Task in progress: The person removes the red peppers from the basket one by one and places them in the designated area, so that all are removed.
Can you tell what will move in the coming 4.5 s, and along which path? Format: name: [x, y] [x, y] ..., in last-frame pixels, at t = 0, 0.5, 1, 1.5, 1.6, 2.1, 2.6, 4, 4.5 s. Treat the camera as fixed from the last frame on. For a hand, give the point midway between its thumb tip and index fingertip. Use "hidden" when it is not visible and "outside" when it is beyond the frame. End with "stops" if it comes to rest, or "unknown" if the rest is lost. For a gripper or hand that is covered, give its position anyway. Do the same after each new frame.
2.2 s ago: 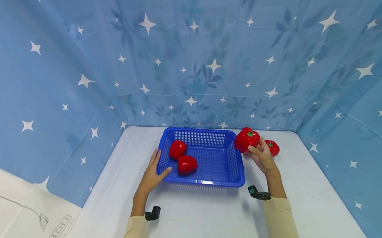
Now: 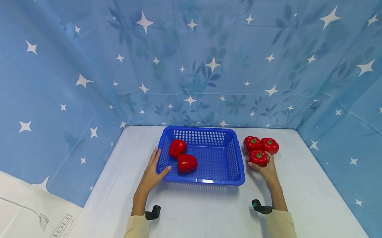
right hand: [263, 158] [262, 158] [263, 158] [262, 158] [263, 159] [263, 159] [265, 159] [266, 141] [241, 136]

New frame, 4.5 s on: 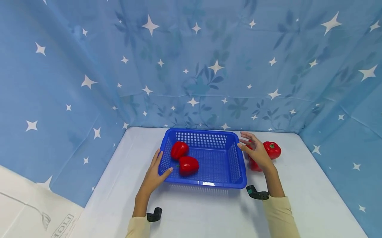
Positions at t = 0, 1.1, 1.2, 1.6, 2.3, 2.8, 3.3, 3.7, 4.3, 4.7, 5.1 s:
right hand: [244, 138] [203, 147] [201, 149] [195, 153] [192, 159] [190, 160] [189, 161] [188, 162] stops

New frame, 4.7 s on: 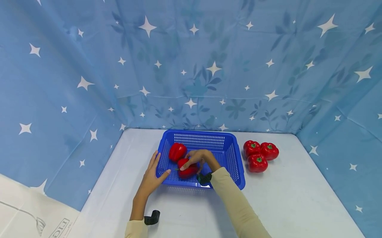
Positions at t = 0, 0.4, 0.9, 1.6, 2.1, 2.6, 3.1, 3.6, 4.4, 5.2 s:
red bell pepper: [187, 168] [189, 168] [190, 167] [193, 159] [196, 151] [201, 147] [209, 142] [217, 138] [233, 138] [268, 142]
right hand: [185, 165] [186, 166] [187, 165] [191, 157] [198, 147] [204, 144] [212, 139] [222, 135] [238, 135] [274, 140]

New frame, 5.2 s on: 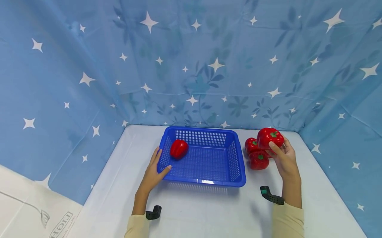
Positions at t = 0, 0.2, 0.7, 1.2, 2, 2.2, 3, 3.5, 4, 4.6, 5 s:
red bell pepper: [270, 140] [277, 144] [283, 152] [283, 159] [278, 163] stops
right hand: [277, 138] [285, 141] [291, 150] [291, 157] [285, 161] [283, 161] [284, 161] [284, 160] [286, 161] [287, 162] [291, 161]

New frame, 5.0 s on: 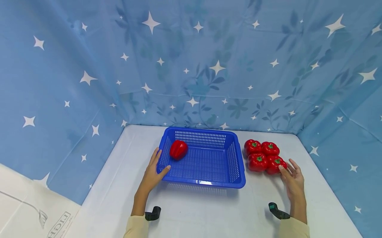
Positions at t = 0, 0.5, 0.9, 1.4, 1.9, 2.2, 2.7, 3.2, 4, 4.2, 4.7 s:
right hand: [290, 163] [295, 156] [290, 145] [257, 130] [227, 131] [214, 134] [198, 143] [189, 144] [185, 146] [186, 146] [188, 146]

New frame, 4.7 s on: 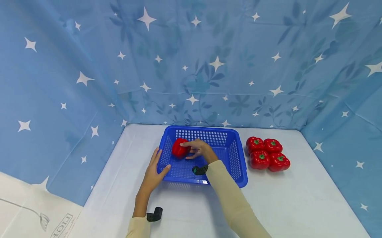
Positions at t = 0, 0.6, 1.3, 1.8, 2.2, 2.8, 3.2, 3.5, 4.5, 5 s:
red bell pepper: [181, 148] [183, 147] [185, 147] [185, 144] [189, 140] [202, 135] [208, 135] [215, 134] [241, 150] [262, 163]
right hand: [189, 144] [186, 144] [187, 142] [187, 138] [190, 132] [204, 127] [211, 127] [218, 128] [246, 145] [266, 159]

